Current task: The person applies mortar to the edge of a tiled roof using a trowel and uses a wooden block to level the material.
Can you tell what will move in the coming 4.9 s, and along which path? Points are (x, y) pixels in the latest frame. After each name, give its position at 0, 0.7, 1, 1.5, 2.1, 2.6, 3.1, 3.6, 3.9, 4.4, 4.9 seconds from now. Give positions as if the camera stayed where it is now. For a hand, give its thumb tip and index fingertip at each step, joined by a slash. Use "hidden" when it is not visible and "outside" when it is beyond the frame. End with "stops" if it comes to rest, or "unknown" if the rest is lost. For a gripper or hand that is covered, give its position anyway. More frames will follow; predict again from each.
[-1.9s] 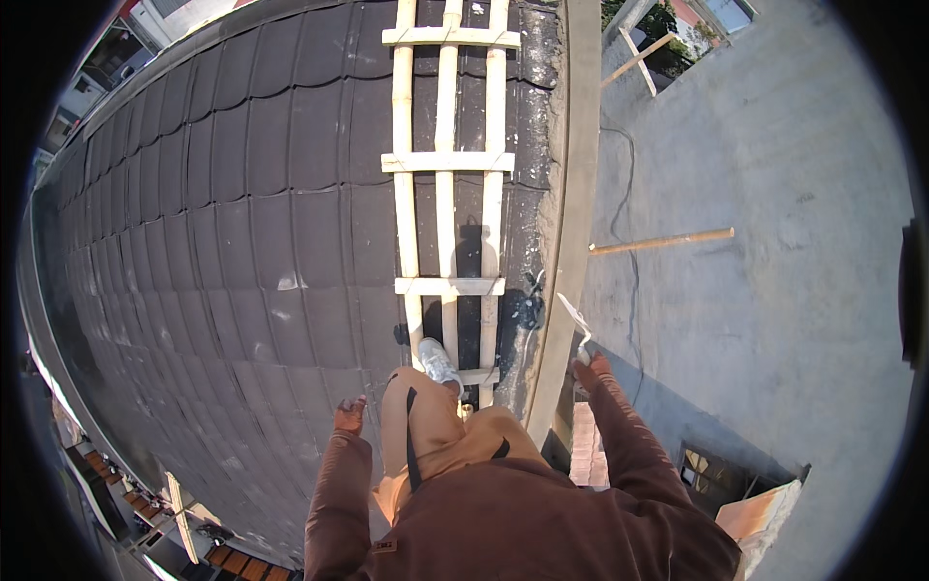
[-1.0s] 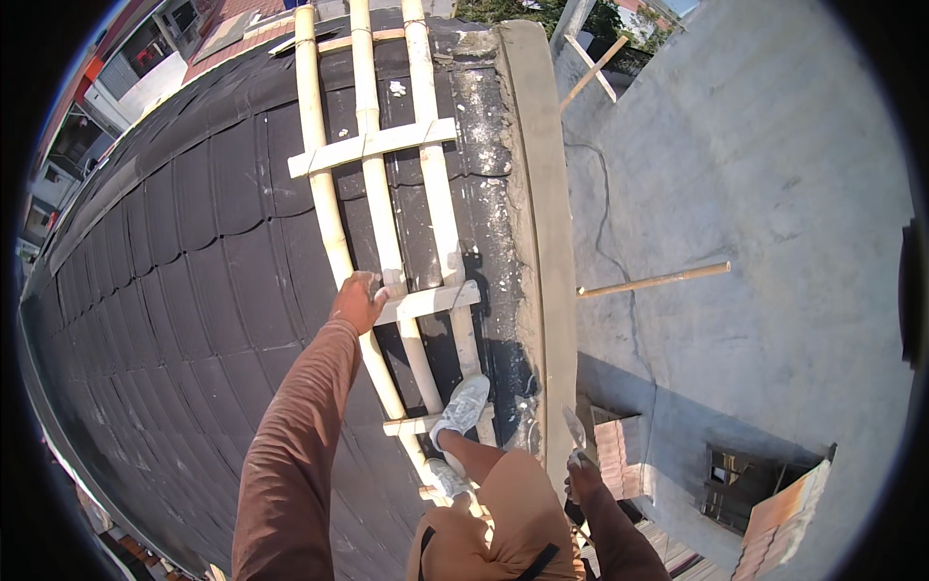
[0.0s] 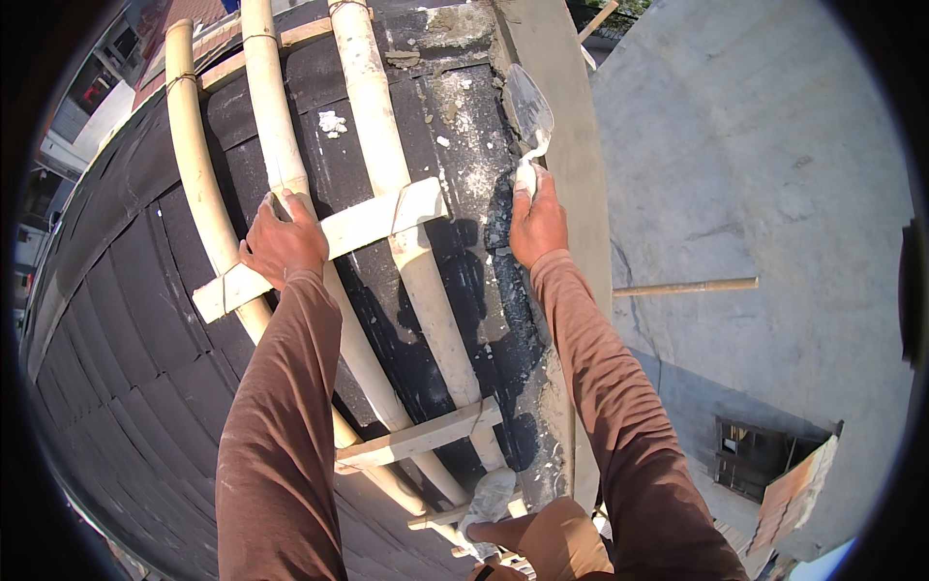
metal trowel with a cream handle: (534, 135) (516, 88) (520, 90) (515, 117) (523, 110) (511, 116) (501, 96) (488, 42) (484, 85) (535, 148) (532, 154)
right hand: (522, 186)/(533, 169) (487, 130)/(514, 121) (495, 134)/(518, 125) (495, 168)/(516, 155) (499, 151)/(520, 143) (488, 158)/(510, 153) (478, 140)/(499, 130) (463, 81)/(486, 75) (460, 135)/(477, 121) (514, 196)/(533, 181) (510, 202)/(530, 197)

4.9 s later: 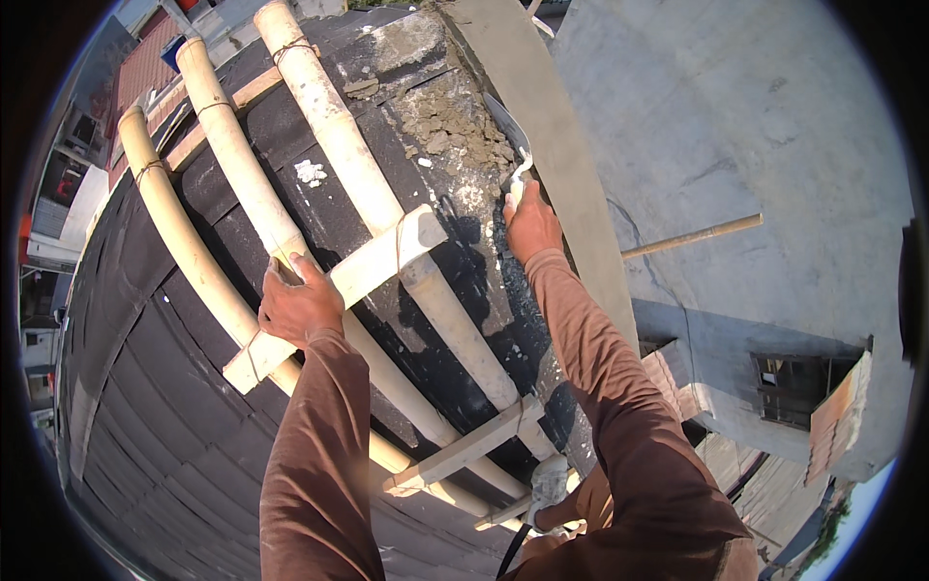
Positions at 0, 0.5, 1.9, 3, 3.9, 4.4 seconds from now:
metal trowel with a cream handle: (520, 151) (526, 179) (530, 227) (543, 228) (465, 183) (472, 185)
right hand: (509, 204)/(528, 194) (518, 230)/(536, 221) (524, 284)/(542, 271) (590, 285)/(572, 248) (508, 206)/(478, 222) (489, 215)/(466, 225)

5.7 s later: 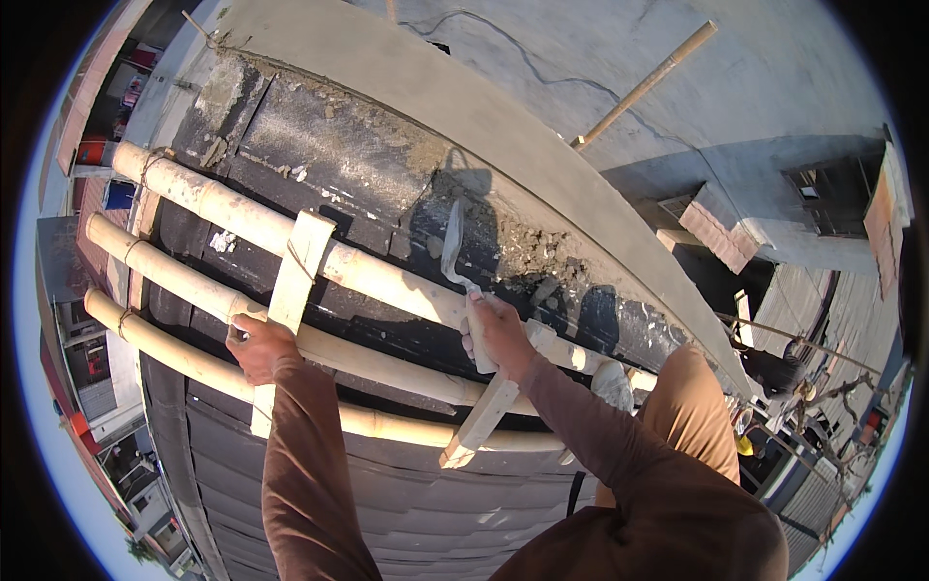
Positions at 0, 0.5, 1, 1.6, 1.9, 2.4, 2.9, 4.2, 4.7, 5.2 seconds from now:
metal trowel with a cream handle: (453, 264) (457, 283) (491, 275) (413, 220) (445, 250) (375, 135) (352, 94) (288, 63) (275, 63) (270, 65)
left hand: (234, 315)/(237, 330) (235, 318)/(236, 331) (237, 314)/(237, 329) (236, 315)/(237, 330) (238, 316)/(238, 333) (245, 315)/(242, 331) (249, 316)/(244, 329) stops
right hand: (474, 292)/(461, 309) (481, 314)/(474, 331) (508, 303)/(499, 319) (435, 246)/(433, 262) (463, 279)/(454, 296) (408, 200)/(400, 163) (373, 143)/(371, 110) (307, 112)/(310, 78) (297, 115)/(298, 77) (274, 79)/(278, 84)

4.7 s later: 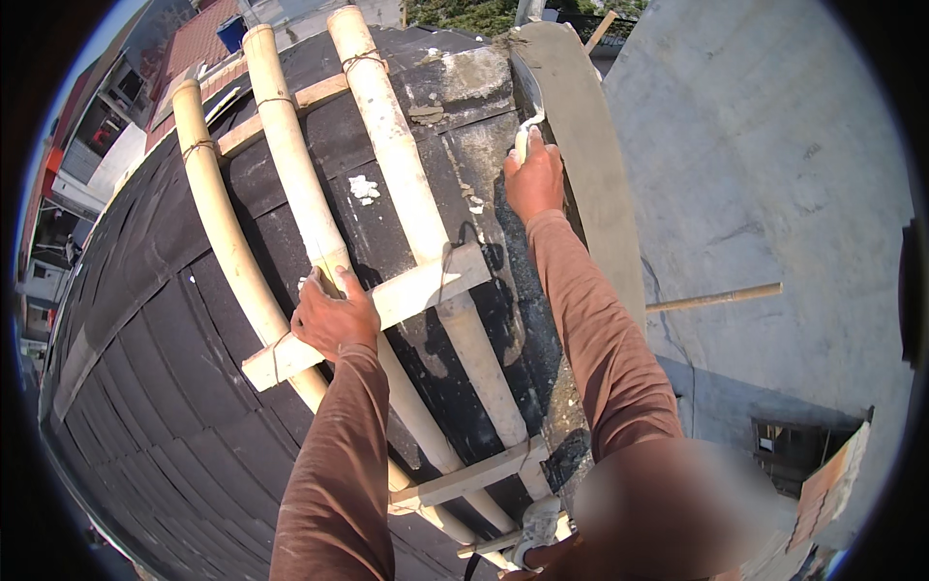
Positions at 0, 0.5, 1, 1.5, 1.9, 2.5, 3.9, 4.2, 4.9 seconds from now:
metal trowel with a cream handle: (534, 107) (548, 115) (524, 90) (499, 13) (503, 22) (503, 25) (461, 414) (471, 389) (445, 407)
right hand: (513, 162)/(536, 135) (547, 132)/(533, 132) (514, 140)/(531, 114) (537, 21)/(530, 15) (532, 20)/(518, 14) (530, 17)/(520, 11) (492, 424)/(505, 411) (493, 415)/(508, 403) (490, 424)/(499, 409)

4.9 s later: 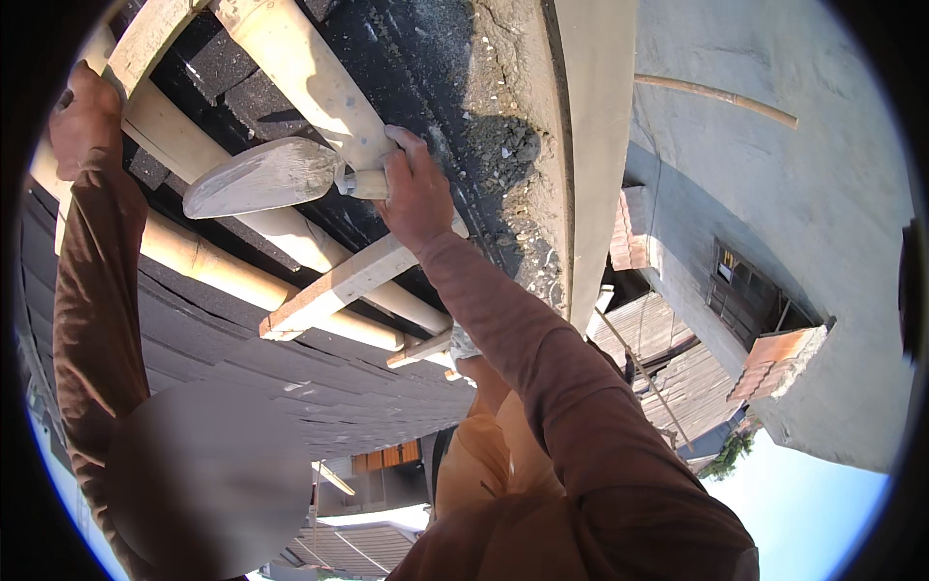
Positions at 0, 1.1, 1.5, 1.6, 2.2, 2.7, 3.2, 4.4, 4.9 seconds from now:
metal trowel with a cream handle: (298, 176) (310, 141) (323, 103) (330, 84) (544, 21) (548, 21) outside (562, 54) (563, 86)
right hand: (374, 189)/(381, 164) (370, 181)/(378, 145) (367, 160)/(386, 130) (366, 152)/(389, 125) (519, 102)/(540, 80) (522, 90)/(556, 56) (501, 45)/(537, 10) (521, 118)/(551, 96) (521, 147)/(547, 143)

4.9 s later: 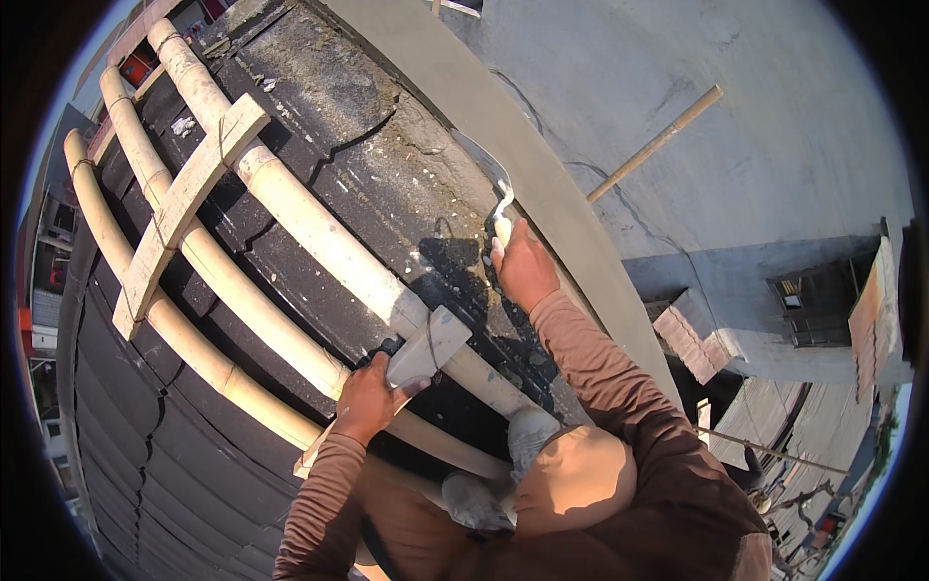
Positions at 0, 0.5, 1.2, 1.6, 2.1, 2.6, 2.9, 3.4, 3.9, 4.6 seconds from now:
metal trowel with a cream handle: (498, 180) (531, 234) (517, 222) (514, 227) (501, 238) (513, 232) (500, 242) (496, 247) (504, 204) (486, 205)
left hand: (426, 386)/(385, 370) (414, 386)/(376, 375) (414, 387)/(374, 377) (406, 381)/(362, 360) (405, 382)/(365, 366) (414, 386)/(371, 374) (409, 383)/(366, 368) (411, 384)/(367, 368) (416, 385)/(372, 369) (418, 380)/(369, 361)
right hand: (494, 249)/(515, 236) (528, 298)/(547, 285) (516, 288)/(535, 278) (518, 288)/(534, 268) (509, 312)/(523, 288) (511, 304)/(525, 265) (510, 314)/(520, 273) (508, 318)/(519, 281) (507, 269)/(519, 233) (484, 270)/(498, 249)

